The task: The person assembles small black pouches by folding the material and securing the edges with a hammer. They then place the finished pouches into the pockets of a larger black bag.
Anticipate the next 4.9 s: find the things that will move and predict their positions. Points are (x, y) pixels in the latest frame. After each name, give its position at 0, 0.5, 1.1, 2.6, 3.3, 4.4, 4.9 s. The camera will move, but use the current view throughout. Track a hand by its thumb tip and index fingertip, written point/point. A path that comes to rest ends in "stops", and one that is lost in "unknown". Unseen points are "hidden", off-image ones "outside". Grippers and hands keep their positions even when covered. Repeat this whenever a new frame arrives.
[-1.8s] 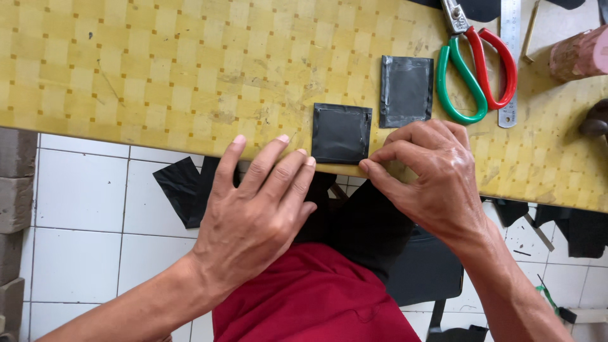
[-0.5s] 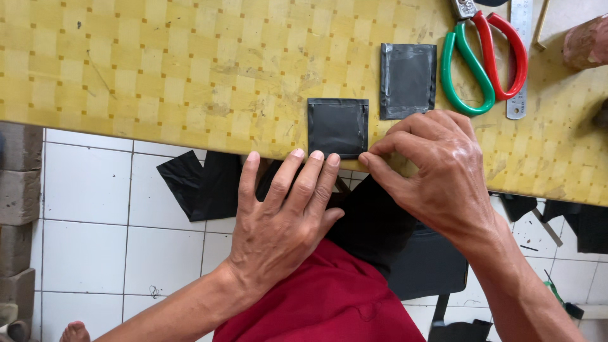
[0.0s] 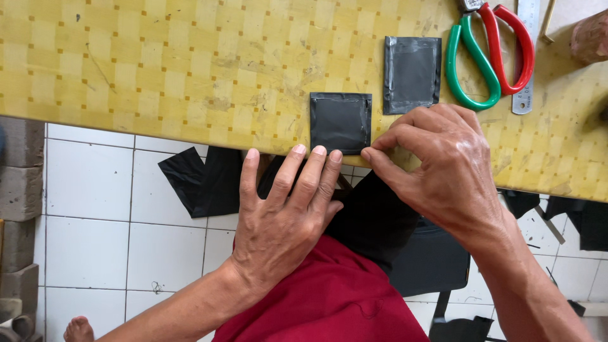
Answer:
small square black pouch: (340, 123) (341, 125) (340, 124) (343, 136) (344, 137) (343, 136) (339, 139)
rectangular black pouch piece: (412, 75) (412, 75) (412, 75) (412, 75) (420, 53) (422, 47) (422, 47)
left hand: (343, 194)/(338, 154) (321, 180)/(339, 153) (326, 176)/(346, 150) (328, 169)/(337, 163) (326, 170)/(335, 164) (321, 169)/(330, 165) (315, 168)/(323, 164)
right hand: (365, 150)/(382, 153) (366, 151)/(398, 156) (369, 148)/(371, 150) (394, 134)/(375, 124) (384, 115)/(413, 105) (383, 116)/(413, 75) (319, 113)/(346, 86)

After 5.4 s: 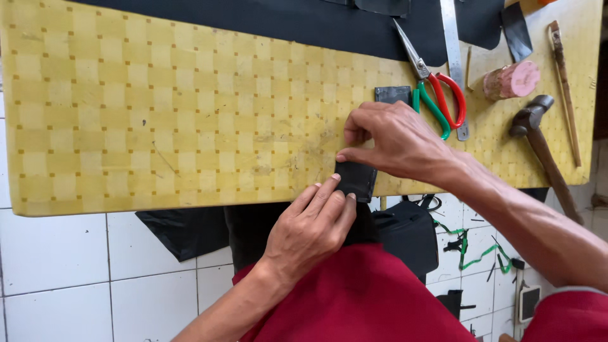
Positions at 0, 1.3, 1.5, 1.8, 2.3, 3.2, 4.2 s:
small square black pouch: (355, 178) (469, 17) outside outside outside outside outside
left hand: (351, 201)/(351, 199) (444, 21)/(429, 11) outside outside outside outside outside
right hand: (340, 158)/(352, 143) (526, 47)/(505, 37) outside outside outside outside outside

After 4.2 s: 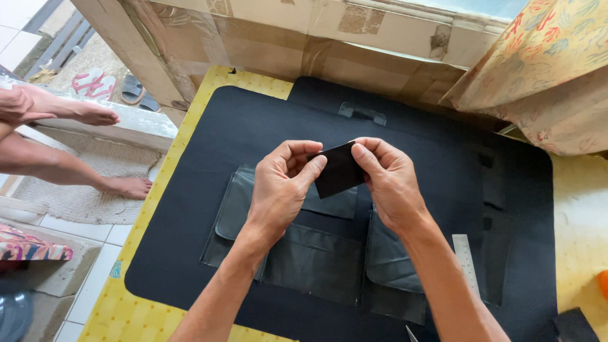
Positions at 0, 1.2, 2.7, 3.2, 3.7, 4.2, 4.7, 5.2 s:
small square black pouch: (339, 170) (364, 149) (351, 160) (338, 165) (335, 166) (338, 169) (341, 169) (345, 160)
left hand: (324, 158)/(322, 145) (308, 169)/(313, 155) (331, 162)/(318, 147) (323, 156)/(327, 155) (323, 156)/(328, 156) (331, 158)/(331, 159) (333, 164)/(335, 161) (330, 167)/(329, 158)
right hand: (356, 147)/(352, 144) (383, 133)/(382, 128) (369, 143)/(367, 132) (361, 147)/(354, 143) (354, 149)/(350, 142) (340, 157)/(345, 146) (342, 154)/(347, 149) (347, 158)/(352, 136)

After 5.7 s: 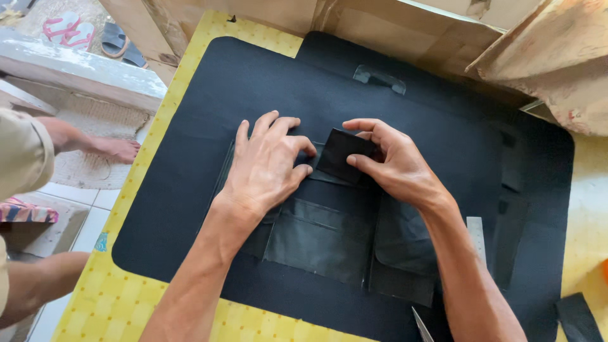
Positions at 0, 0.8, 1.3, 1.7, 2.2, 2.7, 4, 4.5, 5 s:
small black pocket flap: (326, 173) (326, 173) (326, 173) (326, 173) (326, 173) (326, 173) (332, 173) (332, 174) (339, 173)
right hand: (350, 160)/(346, 124) (356, 154)/(346, 121) (358, 153)/(350, 118) (353, 157)/(341, 122) (350, 151)/(341, 133) (372, 150)/(376, 138) (365, 159)/(366, 159) stops

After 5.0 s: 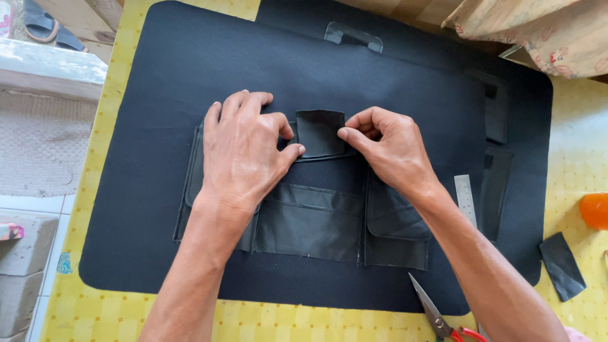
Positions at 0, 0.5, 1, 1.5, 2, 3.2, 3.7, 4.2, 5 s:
small black pocket flap: (316, 158) (326, 157) (328, 156) (330, 157) (327, 158) (337, 155) (338, 160) (335, 159) (334, 157)
left hand: (293, 148)/(286, 141) (299, 146)/(298, 140) (304, 143)/(301, 142) (302, 152)/(300, 123) (304, 152)/(307, 130) stops
right hand: (345, 132)/(345, 130) (343, 132)/(343, 128) (344, 130)/(344, 128) (345, 131)/(345, 129) (345, 132)/(347, 123) (345, 135)/(342, 118) (348, 136)/(344, 120) (344, 136)/(342, 121) (343, 130)/(337, 124)

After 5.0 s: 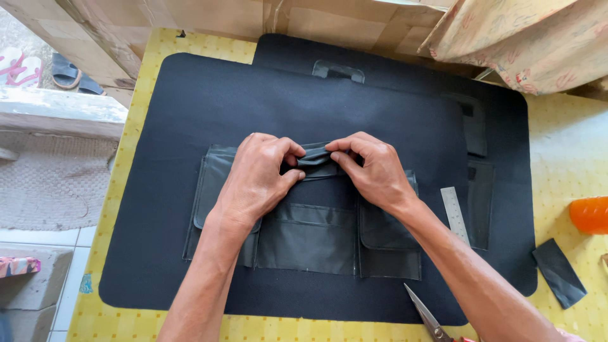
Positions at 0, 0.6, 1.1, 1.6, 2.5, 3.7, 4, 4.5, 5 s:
right hand: (333, 152)/(327, 147) (334, 154)/(330, 148) (334, 156)/(330, 150) (337, 155)/(331, 150) (335, 156)/(332, 151) (326, 166)/(330, 150) stops

